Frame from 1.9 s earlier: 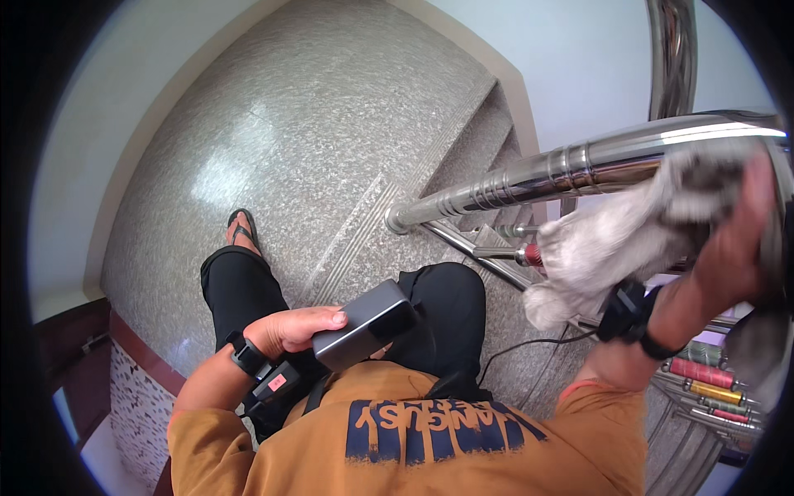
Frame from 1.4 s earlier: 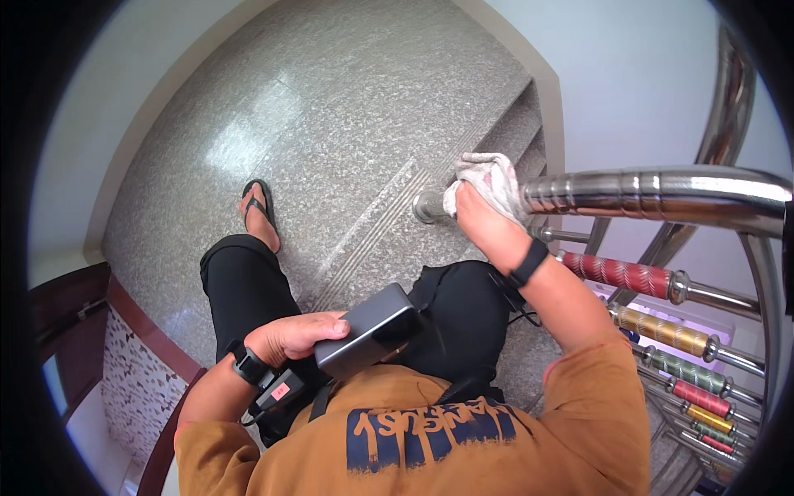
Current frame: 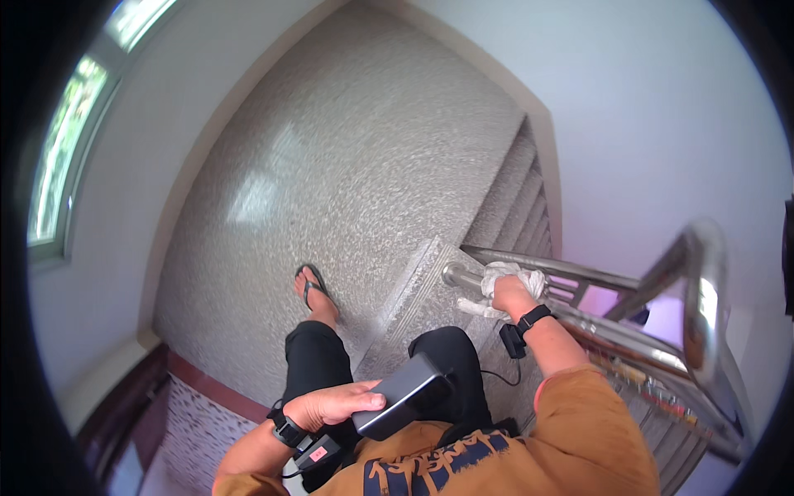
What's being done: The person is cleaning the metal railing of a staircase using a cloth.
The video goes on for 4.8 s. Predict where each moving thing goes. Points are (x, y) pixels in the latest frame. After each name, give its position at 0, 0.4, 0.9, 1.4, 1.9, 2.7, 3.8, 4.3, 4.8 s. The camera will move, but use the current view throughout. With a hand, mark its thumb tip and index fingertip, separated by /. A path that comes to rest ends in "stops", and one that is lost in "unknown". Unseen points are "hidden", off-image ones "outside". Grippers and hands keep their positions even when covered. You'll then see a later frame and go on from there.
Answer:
off-white cleaning cloth: (504, 284) (592, 312) (700, 318) (687, 319) (676, 300) (669, 270) (659, 262) (635, 267) (628, 272)
gray power bank: (402, 397) (384, 431) (385, 323) (499, 83) (556, 79) (557, 22) (694, 124) (689, 117) (693, 117)
left hand: (383, 396)/(404, 395) (344, 435)/(377, 408) (322, 218)/(368, 315) outside/(460, 117) (586, 15)/(523, 72) outside/(536, 21) (711, 125)/(677, 129) (710, 121)/(675, 118) (716, 124)/(681, 118)
right hand: (499, 299)/(501, 292) (599, 349)/(617, 326) (681, 352)/(716, 327) (679, 357)/(695, 338) (659, 320)/(684, 318) (653, 262)/(682, 302) (658, 248)/(661, 291) (642, 267)/(646, 309) (639, 275)/(637, 309)

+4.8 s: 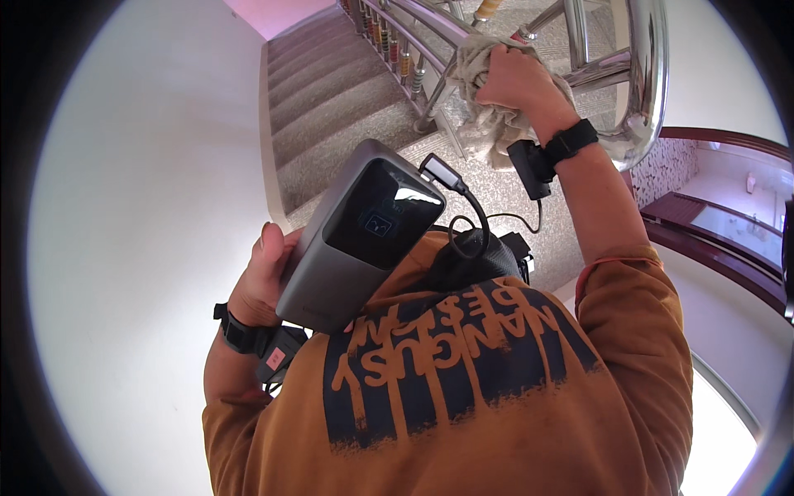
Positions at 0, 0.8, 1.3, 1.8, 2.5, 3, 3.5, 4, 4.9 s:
off-white cleaning cloth: (496, 97) (508, 94) (465, 55) (438, 35) (435, 27) (425, 11) (542, 129) (503, 122) hidden
gray power bank: (361, 237) (293, 187) (240, 151) (247, 107) (244, 69) (277, 24) (334, 9) (307, 8) (279, 20)
left hand: (253, 218)/(350, 228) (226, 165)/(302, 191) (193, 126)/(257, 146) (202, 86)/(270, 105) (223, 50)/(257, 69) (258, 3)/(295, 27) outside/(347, 16) outside/(305, 16) (259, 10)/(282, 22)
right hand: (491, 85)/(504, 57) (528, 115)/(541, 88) (488, 65)/(498, 46) (457, 38)/(465, 27) (454, 34)/(458, 22) (433, 24)/(445, 13) (529, 144)/(570, 160) (495, 110)/(518, 118) unknown

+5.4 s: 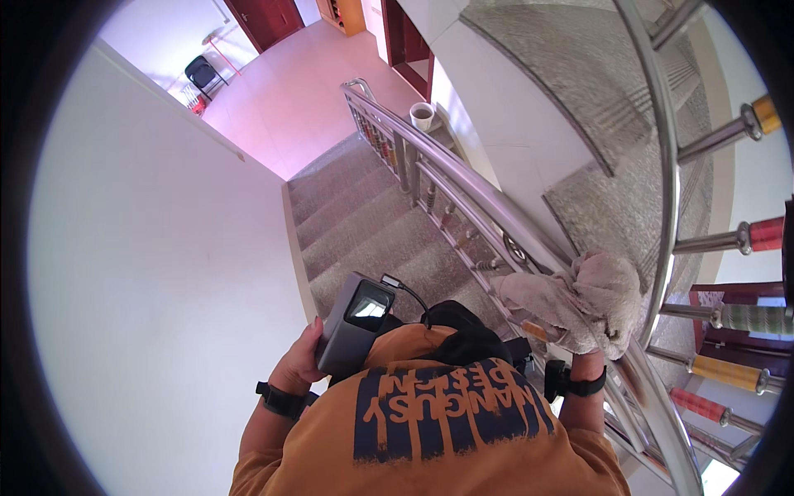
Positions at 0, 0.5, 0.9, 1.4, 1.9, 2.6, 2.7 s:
off-white cleaning cloth: hidden hidden (423, 136) (429, 131) (413, 124) (421, 105) (423, 109)
gray power bank: (354, 326) (294, 294) (281, 284) (296, 219) (272, 219) (324, 224) (328, 223)
left hand: (304, 309)/(354, 321) (259, 286)/(295, 294) (247, 287)/(283, 285) (267, 213)/(298, 219) (247, 216)/(276, 222) (297, 233)/(322, 228) (300, 229)/(324, 224)

